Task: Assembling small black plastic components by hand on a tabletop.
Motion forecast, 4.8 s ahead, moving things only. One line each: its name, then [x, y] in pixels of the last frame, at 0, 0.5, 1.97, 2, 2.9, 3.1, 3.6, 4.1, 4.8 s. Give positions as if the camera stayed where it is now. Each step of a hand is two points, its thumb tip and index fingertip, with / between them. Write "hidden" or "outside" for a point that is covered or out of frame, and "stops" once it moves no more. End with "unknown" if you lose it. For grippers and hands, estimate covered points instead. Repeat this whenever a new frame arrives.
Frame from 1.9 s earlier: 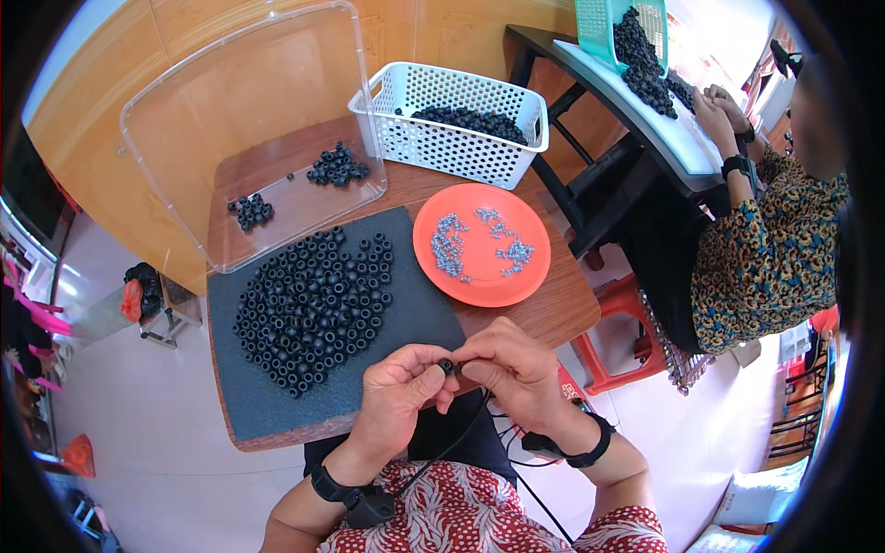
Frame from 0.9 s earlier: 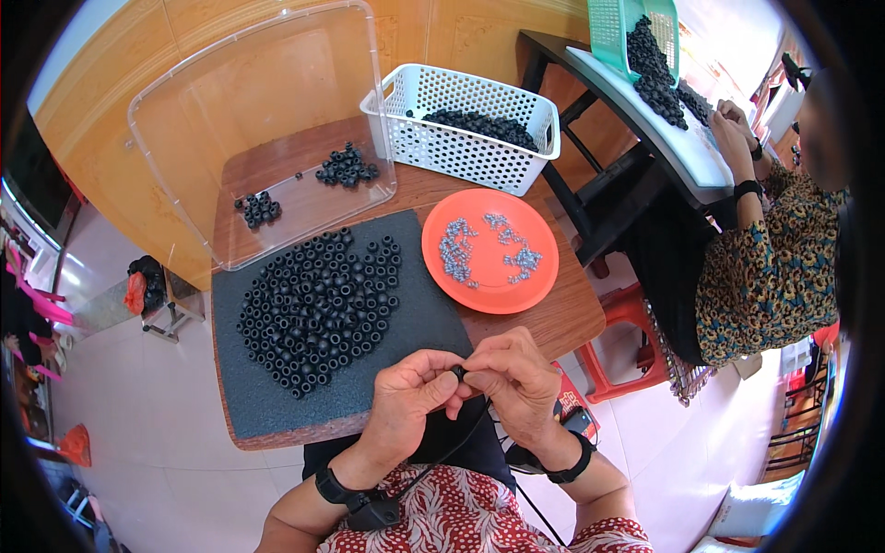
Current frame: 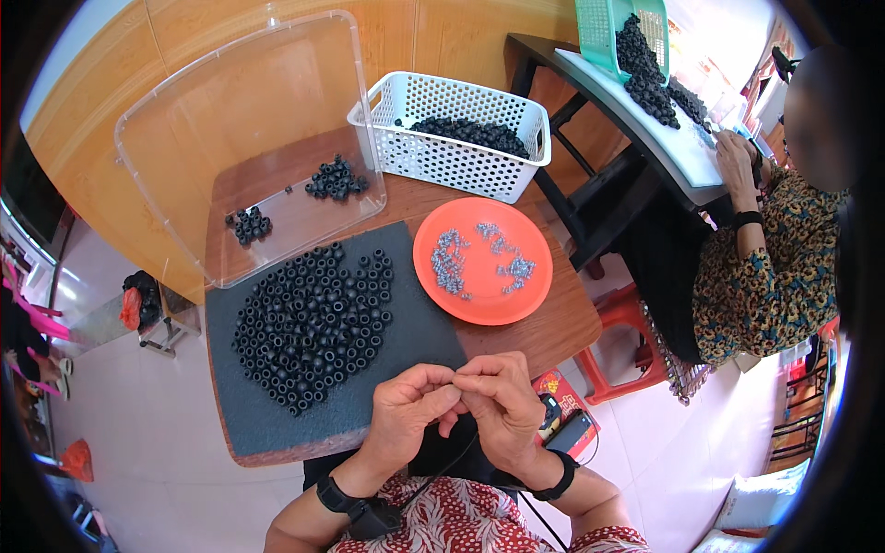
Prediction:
left hand: [450, 387]/[459, 380] [443, 369]/[453, 368] [431, 361]/[444, 352] [432, 362]/[445, 352] [445, 372]/[460, 360] [444, 371]/[457, 360] [440, 374]/[453, 365] [429, 372]/[439, 365] [293, 202]/[296, 192]
right hand: [464, 390]/[463, 378] [448, 394]/[452, 358] [504, 122]/[499, 103] [489, 134]/[481, 117] [300, 205]/[296, 205] [309, 213]/[301, 210] [303, 218]/[305, 215] [482, 322]/[487, 315] [484, 310]/[484, 303]

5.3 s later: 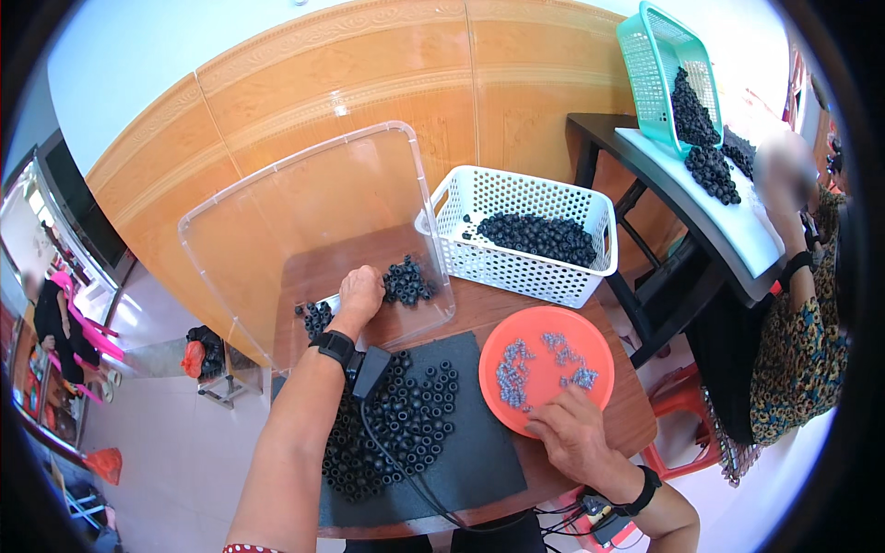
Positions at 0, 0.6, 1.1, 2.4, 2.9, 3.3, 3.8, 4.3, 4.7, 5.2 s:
round black plastic shell: hidden hidden [473, 456] [483, 459] [488, 460] [487, 461] [496, 465] [493, 474] [474, 454] [468, 448]
left hand: [378, 288]/[380, 283] [365, 297]/[366, 298] [464, 459]/[480, 446] [472, 455]/[488, 456] [478, 458]/[492, 458] [478, 458]/[492, 460] [488, 466]/[497, 460] [492, 476]/[497, 464] [465, 454]/[486, 456] [459, 447]/[479, 449]
right hand: [535, 426]/[539, 417] [552, 423]/[556, 413] [506, 465]/[513, 446] [550, 389]/[536, 384] [540, 382]/[529, 376] [541, 386]/[536, 379] [511, 462]/[509, 458] [501, 474]/[503, 466] [506, 472]/[510, 466] [483, 485]/[481, 473]

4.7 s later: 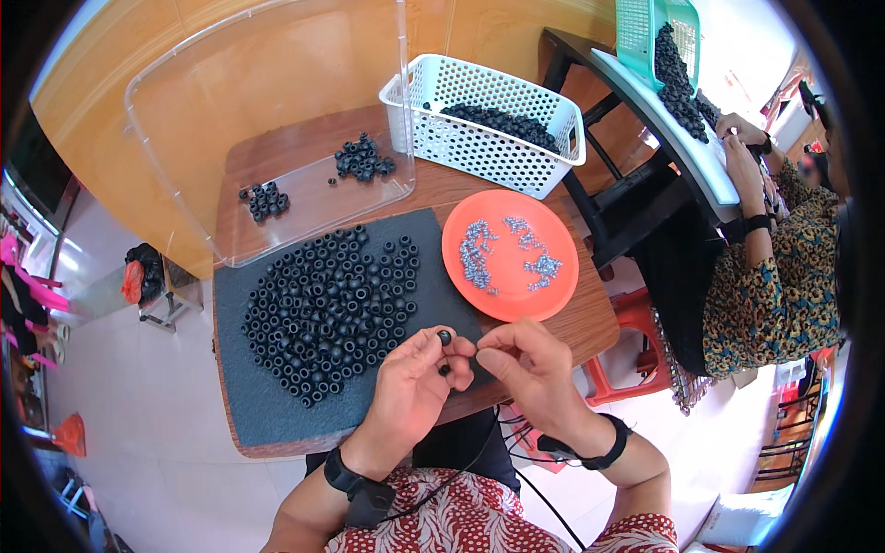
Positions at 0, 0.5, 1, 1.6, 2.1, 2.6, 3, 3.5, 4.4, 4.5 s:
round black plastic shell: [444, 337] [437, 329] [438, 337] [443, 338] [449, 342] [461, 353] [469, 363] [471, 365] [469, 356] [470, 357]
small black plastic plunger: [444, 369] [455, 359] [466, 348] hidden hidden hidden hidden hidden hidden hidden
left hand: [433, 337]/[456, 340] [426, 329]/[449, 330] [426, 340]/[439, 331] [438, 341]/[444, 331] [442, 346]/[450, 336] [454, 356]/[459, 346] [462, 363]/[470, 353] [469, 369]/[474, 359] [455, 351]/[467, 348] [454, 351]/[467, 348]
right hand: [480, 357]/[483, 351] [453, 376]/[452, 359] [469, 360]/[474, 342] [463, 363]/[467, 351] [452, 375]/[451, 360] [478, 363]/[482, 347] [482, 366]/[485, 353] [488, 369]/[488, 360] [465, 371]/[474, 337] [466, 370]/[475, 338]

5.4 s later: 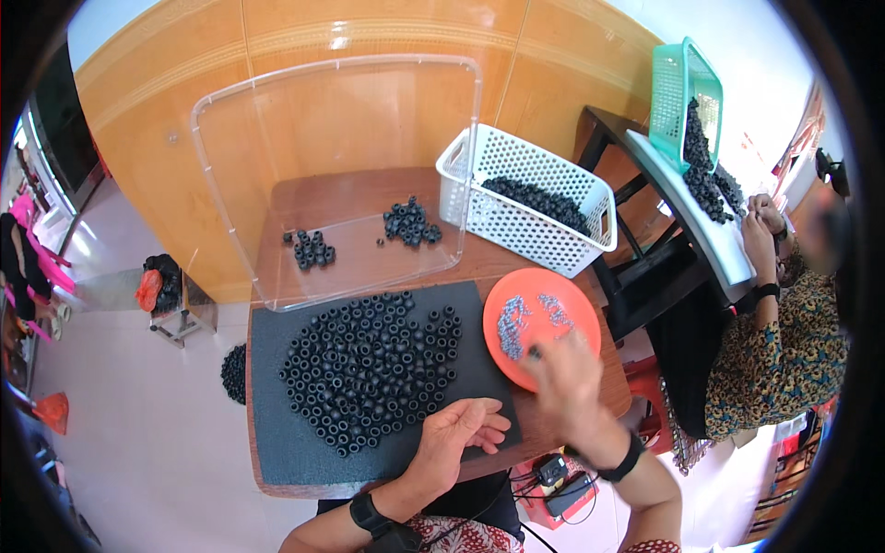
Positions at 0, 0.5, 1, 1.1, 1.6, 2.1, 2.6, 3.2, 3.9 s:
round black plastic shell: hidden hidden hidden hidden hidden [395, 253] [485, 385] [491, 422] [468, 401]
left hand: [479, 406]/[497, 407] [480, 407]/[495, 404] [489, 420]/[505, 415] [492, 422]/[507, 417] [493, 422]/[508, 416] [491, 423]/[506, 416] [463, 403]/[464, 385] [489, 423]/[490, 414] [458, 398]/[472, 400]
right hand: [529, 364]/[538, 345] [555, 217]/[549, 204] [414, 231]/[399, 223] [408, 235]/[399, 230] [402, 246]/[382, 241] [406, 256]/[391, 249] [494, 396]/[482, 377] [497, 430]/[500, 411] [487, 429]/[493, 417]

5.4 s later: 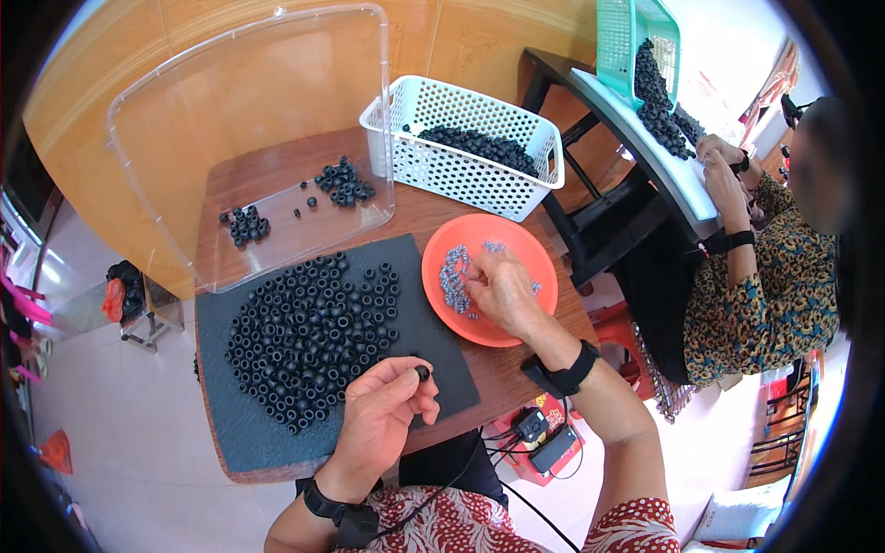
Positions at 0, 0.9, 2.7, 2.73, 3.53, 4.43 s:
round black plastic shell: [422, 373] [430, 373] [430, 401] [432, 401] [434, 401] [440, 405]
left hand: [407, 370]/[425, 369] [415, 374]/[434, 368] [423, 406]/[429, 391] [424, 406]/[431, 391] [431, 407]/[434, 392] [428, 397]/[434, 393]
right hand: [471, 282]/[480, 278] [451, 387]/[451, 375] [444, 390]/[439, 380] [444, 393]/[439, 382] [446, 400]/[444, 388] [443, 408]/[441, 389]

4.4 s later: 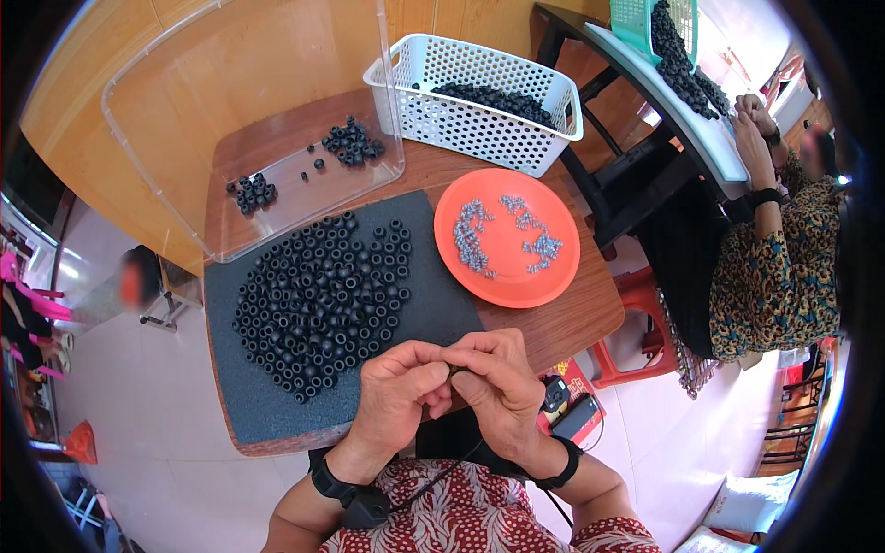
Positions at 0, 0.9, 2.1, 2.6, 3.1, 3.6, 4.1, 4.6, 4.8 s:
round black plastic shell: [319, 163] [319, 163] [319, 163] [366, 229] [449, 342] [457, 368] [455, 372] [452, 360] [451, 361]
left hand: [441, 364]/[447, 359] [436, 355]/[456, 367] [449, 353]/[469, 354] [455, 359]/[475, 356] [425, 346]/[425, 318] [453, 372]/[450, 352] [455, 374]/[452, 358] [453, 362]/[451, 355] [452, 363]/[450, 355]
right hand: [457, 375]/[453, 354] [452, 374]/[457, 340] [366, 166]/[346, 160] [342, 169]/[335, 165] [460, 332]/[453, 319] [466, 364]/[466, 353] [467, 364]/[460, 365] [548, 269]/[543, 259] [536, 270]/[529, 261]

